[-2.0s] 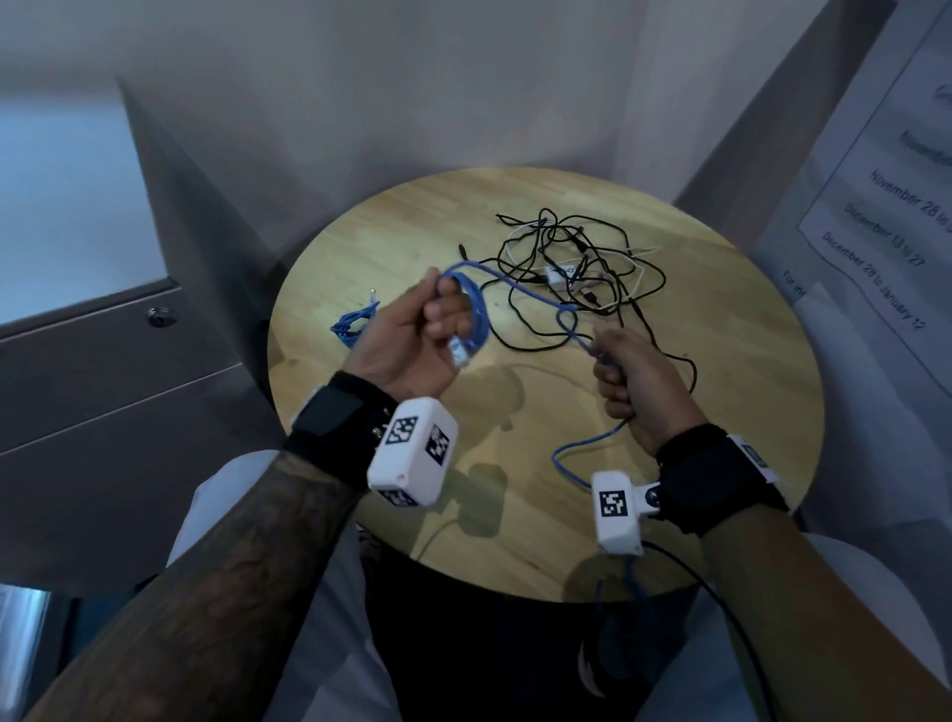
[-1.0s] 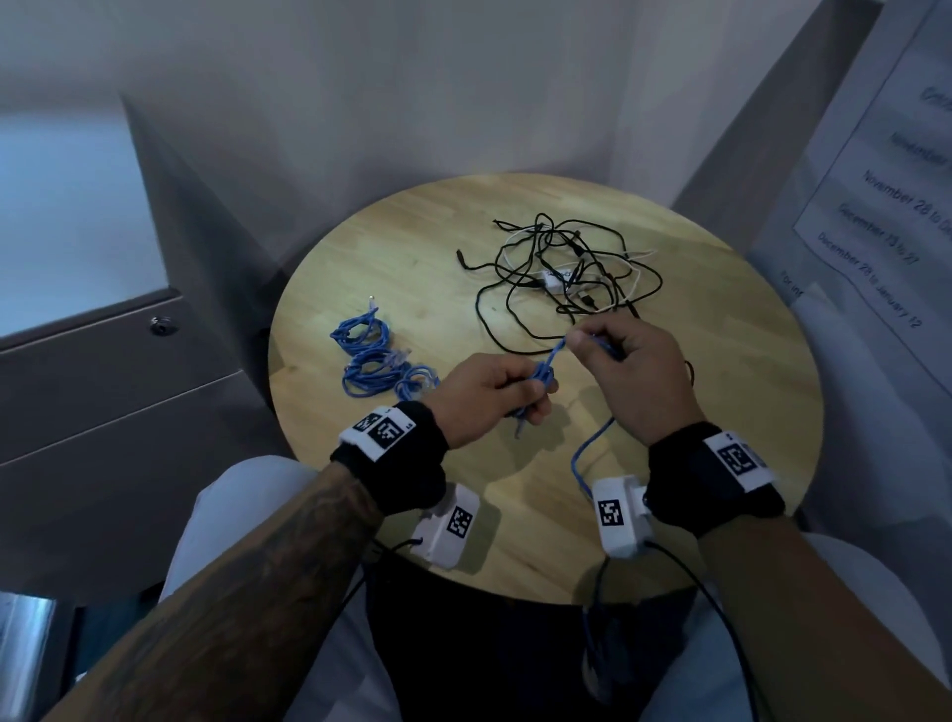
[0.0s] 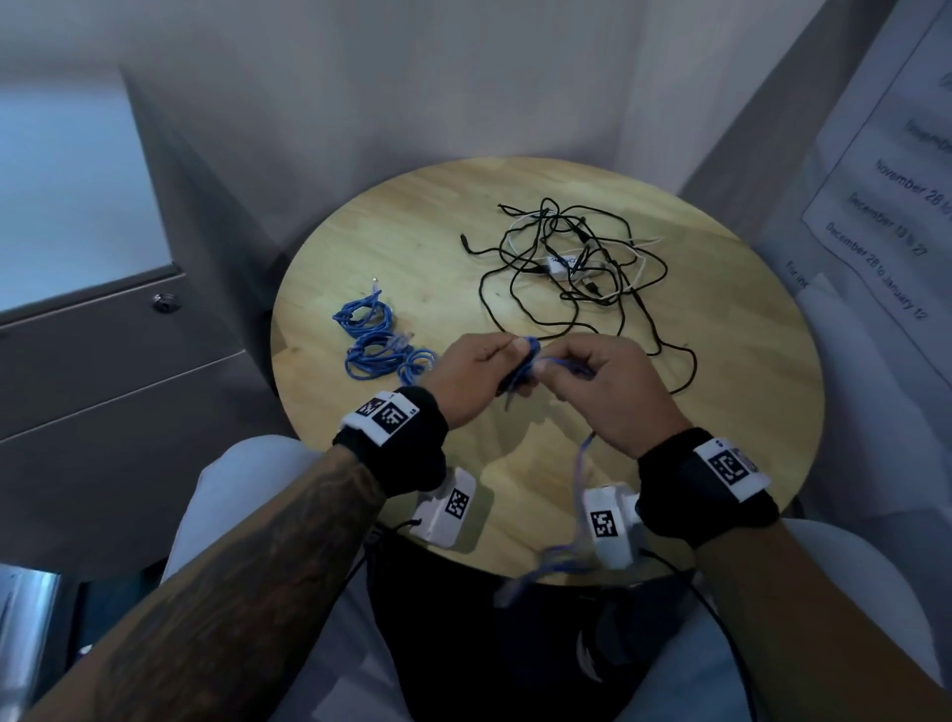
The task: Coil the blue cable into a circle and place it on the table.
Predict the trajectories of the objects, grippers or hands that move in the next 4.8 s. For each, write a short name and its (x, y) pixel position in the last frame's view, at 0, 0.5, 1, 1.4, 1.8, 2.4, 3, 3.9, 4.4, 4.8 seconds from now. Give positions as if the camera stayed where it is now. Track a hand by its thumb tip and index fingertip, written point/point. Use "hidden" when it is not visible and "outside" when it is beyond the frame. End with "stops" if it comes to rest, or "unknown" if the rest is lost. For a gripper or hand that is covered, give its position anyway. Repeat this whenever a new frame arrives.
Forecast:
blue ethernet cable: (524, 366) (521, 353) (467, 311) (539, 356) (515, 356) (525, 355) (472, 322) (493, 338) (514, 351) (530, 363)
left hand: (519, 342)/(530, 369) (505, 322)/(536, 328) (457, 292)/(478, 294) (527, 354)/(521, 382) (504, 308)/(513, 344) (509, 314)/(522, 344) (440, 280)/(446, 312) (472, 291)/(474, 328) (492, 315)/(490, 340) (508, 321)/(513, 363)
right hand: (540, 365)/(533, 372) (544, 350)/(516, 336) (495, 406)/(493, 420) (558, 351)/(559, 332) (542, 340)/(521, 356) (537, 352)/(534, 361) (543, 357)/(550, 330) (585, 320)/(572, 314) (548, 338)/(536, 332) (541, 324)/(534, 338)

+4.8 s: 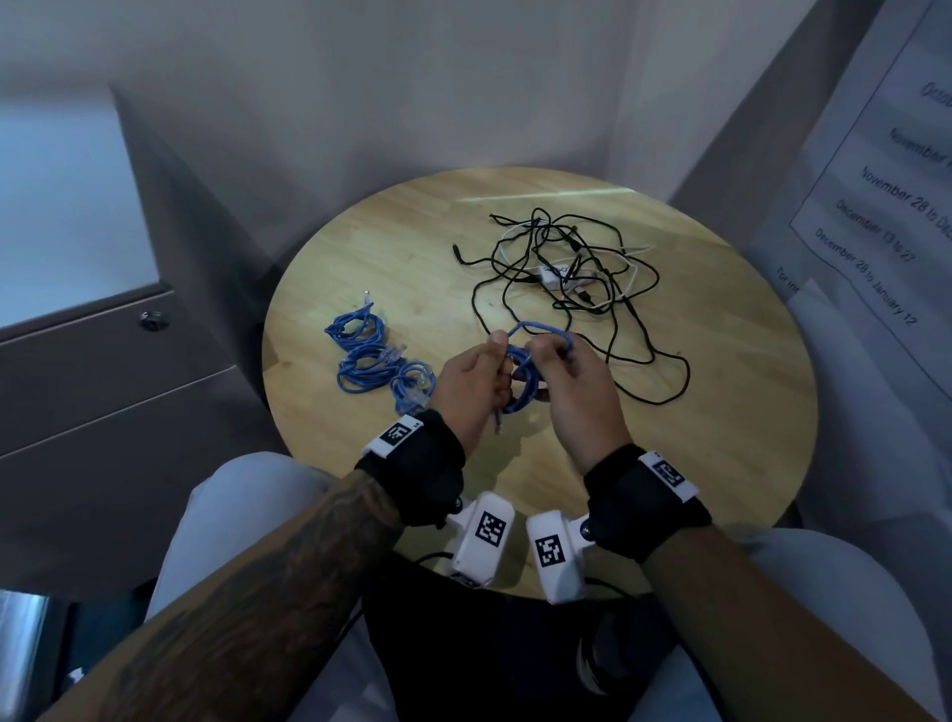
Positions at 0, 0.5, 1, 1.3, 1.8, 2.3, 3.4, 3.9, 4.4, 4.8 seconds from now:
blue ethernet cable: (522, 375) (523, 385) (540, 423) (501, 355) (511, 363) (512, 367) (543, 410) (508, 355) (519, 369) (522, 359)
left hand: (499, 333)/(505, 375) (537, 359)/(529, 380) (543, 393)/(545, 415) (491, 323)/(488, 345) (496, 326)/(506, 339) (499, 330)/(517, 350) (541, 378)/(550, 397) (496, 324)/(505, 327) (507, 337)/(523, 351) (512, 341)/(529, 346)
right hand: (532, 336)/(525, 350) (562, 329)/(544, 336) (717, 284)/(708, 278) (585, 340)/(583, 321) (554, 344)/(547, 345) (516, 350)/(551, 324) (647, 275)/(630, 289) (554, 365)/(557, 362) (537, 362)/(532, 334) (498, 356)/(523, 329)

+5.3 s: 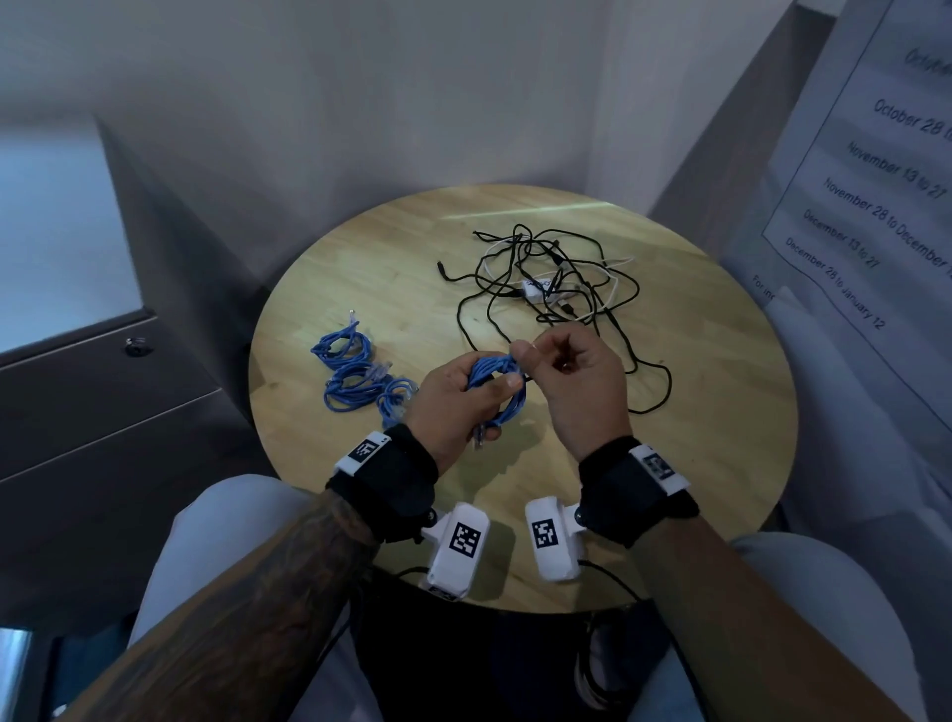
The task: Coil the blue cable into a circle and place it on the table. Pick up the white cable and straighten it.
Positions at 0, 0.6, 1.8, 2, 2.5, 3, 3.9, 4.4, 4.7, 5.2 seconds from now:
blue ethernet cable: (498, 387) (492, 388) (514, 411) (518, 406) (502, 377) (510, 407) (495, 399) (489, 389) (486, 384) (405, 287)
left hand: (514, 377)/(517, 368) (514, 376)/(506, 379) (519, 378)/(524, 401) (527, 376)/(522, 405) (487, 353)/(497, 358) (503, 374)/(520, 355) (492, 378)/(493, 384) (477, 367)/(485, 363) (468, 356)/(476, 353) (396, 270)/(384, 281)
right hand: (522, 345)/(537, 361) (520, 359)/(508, 362) (554, 329)/(547, 333) (564, 324)/(556, 331) (501, 370)/(489, 387) (506, 394)/(504, 398) (499, 386)/(524, 390) (504, 381)/(513, 383) (508, 377)/(520, 381) (517, 296)/(513, 297)

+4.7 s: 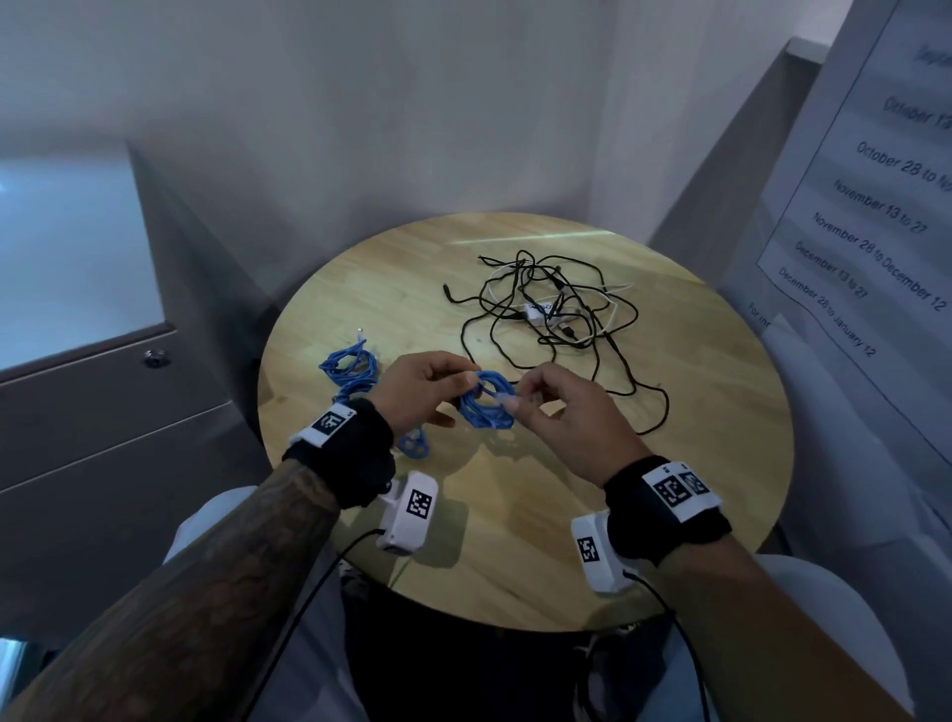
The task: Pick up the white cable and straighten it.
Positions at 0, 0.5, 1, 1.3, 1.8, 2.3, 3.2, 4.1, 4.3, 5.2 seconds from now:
blue ethernet cable: (488, 400) (411, 310) (408, 333) stops
white cable: (577, 311) (577, 311) (577, 311) (573, 293) (602, 288) (571, 68) (626, 55) (676, 89) (630, 152) (704, 161)
tangled black cables: (549, 319) (549, 319) (545, 310) (572, 332) (583, 336) (582, 309) (599, 369) (599, 369) (599, 369) (572, 390)
left hand: (471, 374)/(478, 372) (403, 291)/(392, 302) (434, 281)/(423, 279) (499, 307)/(491, 308) (508, 258)/(503, 265) (541, 49)/(541, 47) (582, 35)/(579, 49) (532, 232)/(543, 248) (554, 182)/(568, 217) (532, 345)/(537, 366)
right hand: (509, 395)/(521, 399) (520, 318)/(516, 319) (515, 356)/(527, 342) (542, 389)/(553, 392) (544, 381)/(550, 385) (603, 208)/(623, 194) (582, 176)/(579, 185) (669, 58)/(672, 106) (656, 115)/(625, 170) (809, 95)/(740, 143)

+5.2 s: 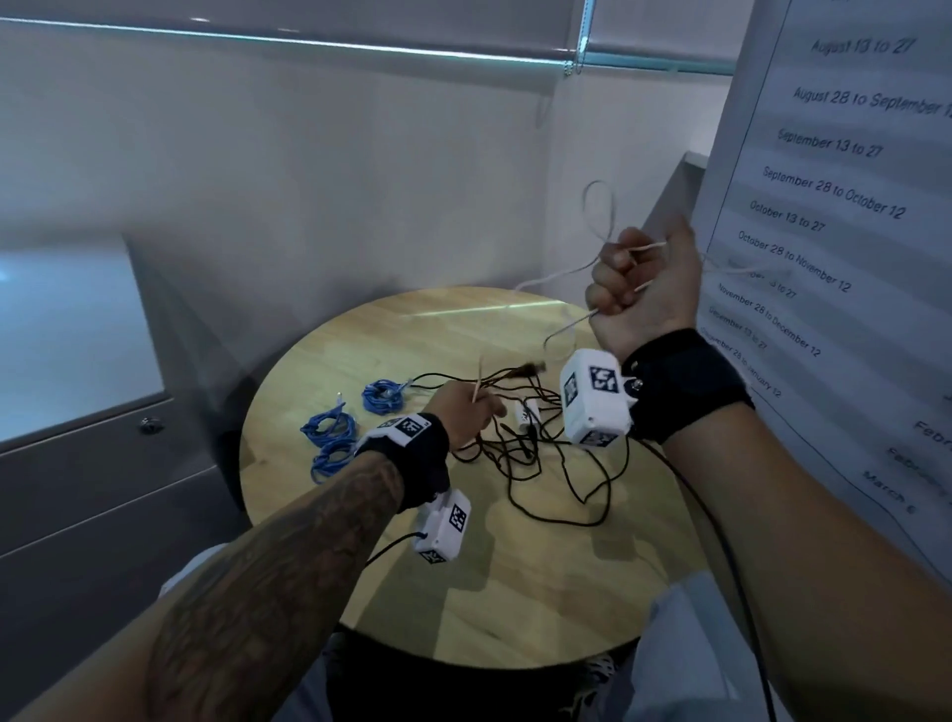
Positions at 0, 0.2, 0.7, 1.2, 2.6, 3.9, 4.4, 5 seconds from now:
white cable: (610, 253) (590, 277) (523, 467) (529, 521) (519, 506) (467, 456) (504, 456) (466, 446)
tangled black cables: (531, 435) (527, 430) (517, 407) stops
left hand: (495, 398)/(501, 417) (498, 409)/(491, 377) (484, 352)/(492, 383) (492, 420)/(491, 442) (485, 445)/(504, 461) (452, 412)/(461, 401) (490, 445)/(506, 459) (450, 410)/(467, 414)
right hand: (675, 209)/(631, 242) (619, 246)/(609, 273) (552, 467)/(584, 462) (532, 398)/(528, 397) (510, 426)/(509, 427) (484, 486)/(462, 475) (525, 418)/(523, 425) (493, 437)/(487, 450)

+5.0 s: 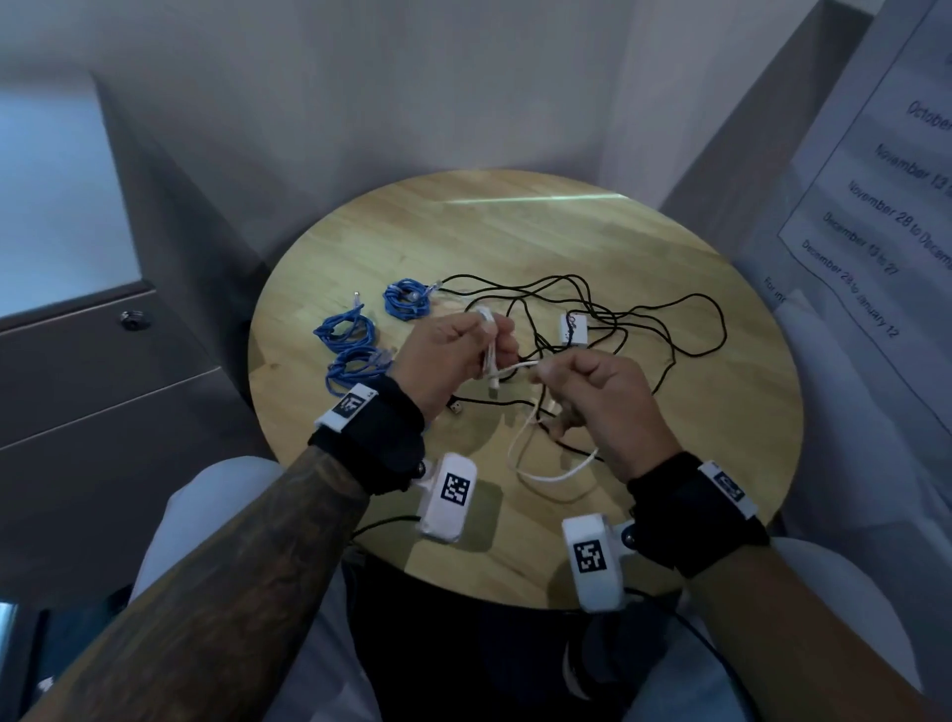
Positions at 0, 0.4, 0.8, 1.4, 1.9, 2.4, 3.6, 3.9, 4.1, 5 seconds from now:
white cable: (506, 372) (533, 389) (489, 358) (536, 383) (468, 336) (542, 364) (519, 363) (520, 346) (528, 367) (532, 399)
left hand: (488, 327)/(508, 332) (532, 366)/(552, 385) (459, 302)/(484, 299) (535, 362)/(549, 398) (435, 291)/(460, 286) (538, 358)/(541, 395) (511, 322)/(519, 352) (508, 325)/(532, 340) (514, 342)/(541, 348) (545, 385)/(539, 399)
right hand: (540, 366)/(533, 382) (556, 348)/(541, 360) (496, 409)/(502, 434) (555, 354)/(551, 376) (497, 407)/(503, 430) (553, 349)/(545, 356) (540, 349)/(538, 339) (504, 362)/(511, 327) (532, 335)/(527, 339) (539, 359)/(540, 372)

